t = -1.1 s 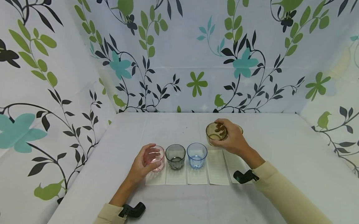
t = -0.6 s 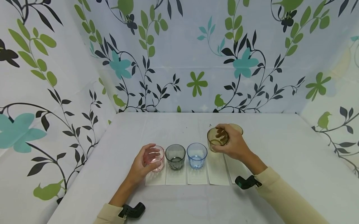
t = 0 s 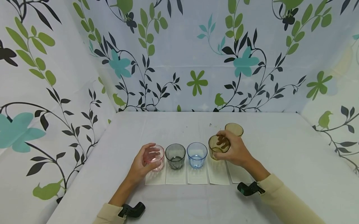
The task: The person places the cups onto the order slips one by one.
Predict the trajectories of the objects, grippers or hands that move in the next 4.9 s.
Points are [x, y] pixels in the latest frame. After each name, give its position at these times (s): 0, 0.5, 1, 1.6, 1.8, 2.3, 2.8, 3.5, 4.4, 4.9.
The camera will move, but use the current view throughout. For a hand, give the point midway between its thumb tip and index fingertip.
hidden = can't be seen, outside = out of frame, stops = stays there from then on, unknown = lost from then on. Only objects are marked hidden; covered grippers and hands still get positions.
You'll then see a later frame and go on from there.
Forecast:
amber glass cup: [219, 147] [217, 152] [219, 154] stops
right hand: [212, 144] [211, 148] [212, 151] [211, 152] [212, 153] [212, 150] [217, 140] [225, 129] [227, 121] [228, 122]

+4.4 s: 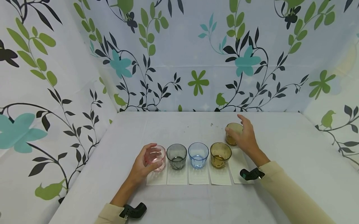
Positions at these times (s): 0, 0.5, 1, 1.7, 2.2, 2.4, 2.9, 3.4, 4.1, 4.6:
amber glass cup: [234, 133] [234, 133] [235, 133] [235, 132] [237, 131] [237, 131] [239, 135] [240, 143] [240, 150] [241, 154]
right hand: [229, 121] [230, 122] [229, 122] [227, 126] [229, 124] [229, 125] [230, 129] [230, 138] [230, 145] [230, 149]

